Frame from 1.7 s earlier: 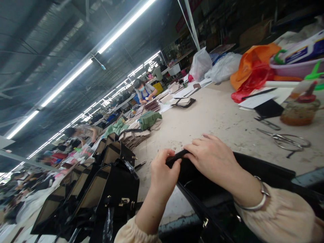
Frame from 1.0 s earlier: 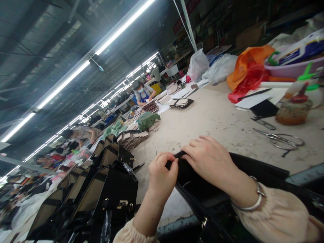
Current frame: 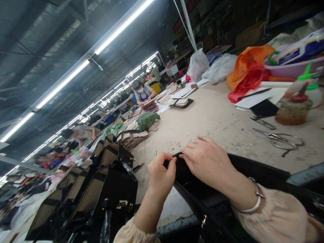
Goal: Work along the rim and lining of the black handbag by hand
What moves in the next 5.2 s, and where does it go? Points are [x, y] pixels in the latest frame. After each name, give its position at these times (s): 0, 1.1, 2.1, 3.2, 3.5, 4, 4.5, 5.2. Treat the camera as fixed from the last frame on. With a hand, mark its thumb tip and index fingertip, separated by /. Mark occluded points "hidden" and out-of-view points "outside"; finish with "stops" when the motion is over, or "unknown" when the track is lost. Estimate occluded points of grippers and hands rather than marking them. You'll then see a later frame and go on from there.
black handbag: [219, 201] [219, 203] [213, 203] [216, 203] [217, 203] [213, 206] [214, 207] [201, 208]
left hand: [173, 159]/[173, 161] [172, 160]/[172, 160] [163, 170]/[163, 166] [166, 163]/[167, 166] [168, 166]/[167, 162] [161, 170]/[161, 179] [161, 167]/[161, 177] [154, 174]/[163, 175]
right hand: [183, 153]/[186, 158] [183, 157]/[183, 162] [181, 157]/[184, 161] [178, 159]/[180, 160] [175, 159]/[176, 160] [172, 162]/[175, 164] [172, 161]/[175, 164] [167, 169]/[161, 163]

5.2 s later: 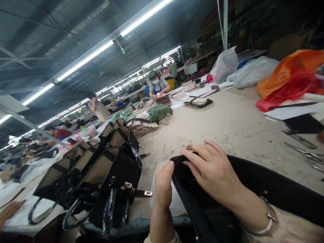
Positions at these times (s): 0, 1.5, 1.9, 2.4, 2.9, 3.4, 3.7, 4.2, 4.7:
black handbag: [228, 209] [236, 207] [260, 234] [243, 236] outside outside outside outside outside
left hand: [171, 162]/[180, 166] [170, 161]/[183, 171] [193, 183]/[182, 158] outside outside/[206, 242] outside outside outside outside
right hand: [188, 161]/[182, 152] [181, 165]/[179, 158] [219, 166]/[217, 139] [216, 162]/[216, 156] [316, 224]/[262, 181] [245, 212]/[220, 170] [228, 222]/[206, 175] [241, 223]/[211, 175] [251, 216]/[216, 172]

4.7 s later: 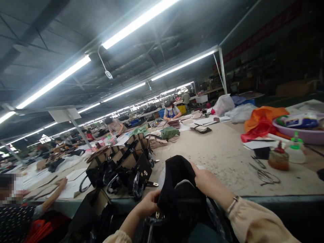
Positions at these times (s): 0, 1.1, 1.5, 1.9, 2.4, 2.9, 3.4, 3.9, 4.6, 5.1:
black handbag: [182, 194] [183, 187] [180, 185] [181, 184] [182, 184] [185, 182] [183, 181] [184, 179] [185, 181] [185, 182]
left hand: [168, 211]/[171, 196] [171, 160]/[170, 157] [167, 160]/[166, 159] [168, 160]/[169, 159] [170, 162]/[171, 162] [170, 160]/[172, 160] [168, 159]/[170, 160] stops
right hand: [201, 175]/[192, 161] [195, 174]/[190, 159] [195, 174]/[190, 160] [194, 176]/[189, 161] [193, 173]/[192, 160] [176, 155]/[175, 154] [178, 155]/[176, 154] [180, 155]/[177, 155] [175, 157]/[174, 156] [175, 156]/[176, 158]

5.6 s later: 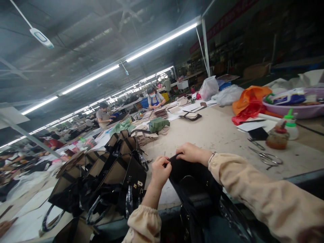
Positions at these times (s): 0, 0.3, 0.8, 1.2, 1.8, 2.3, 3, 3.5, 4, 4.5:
left hand: [168, 163]/[170, 165] [168, 164]/[169, 165] [168, 163]/[170, 165] [168, 165]/[167, 160] [166, 166]/[167, 171] [168, 162]/[170, 163] [168, 159]/[169, 161] [170, 161]/[168, 163] [167, 158]/[170, 158] [167, 158]/[169, 159]

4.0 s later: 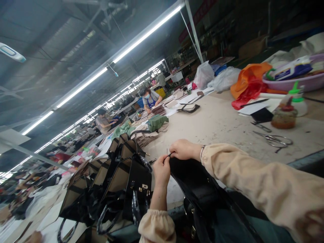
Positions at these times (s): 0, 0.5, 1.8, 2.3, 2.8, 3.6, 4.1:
left hand: [168, 157]/[171, 157] [168, 158]/[170, 158] [170, 163]/[169, 168] [171, 162]/[170, 165] [167, 159]/[167, 163] stops
right hand: [172, 155]/[173, 155] [178, 154]/[173, 152] [173, 161]/[171, 156] [170, 159]/[171, 157] [175, 159]/[174, 157] [176, 156]/[179, 152] [177, 155]/[180, 153]

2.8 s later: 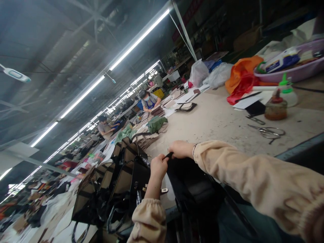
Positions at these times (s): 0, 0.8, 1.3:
right hand: [173, 159]/[172, 156] [174, 155]/[177, 152] [175, 155]/[178, 152]

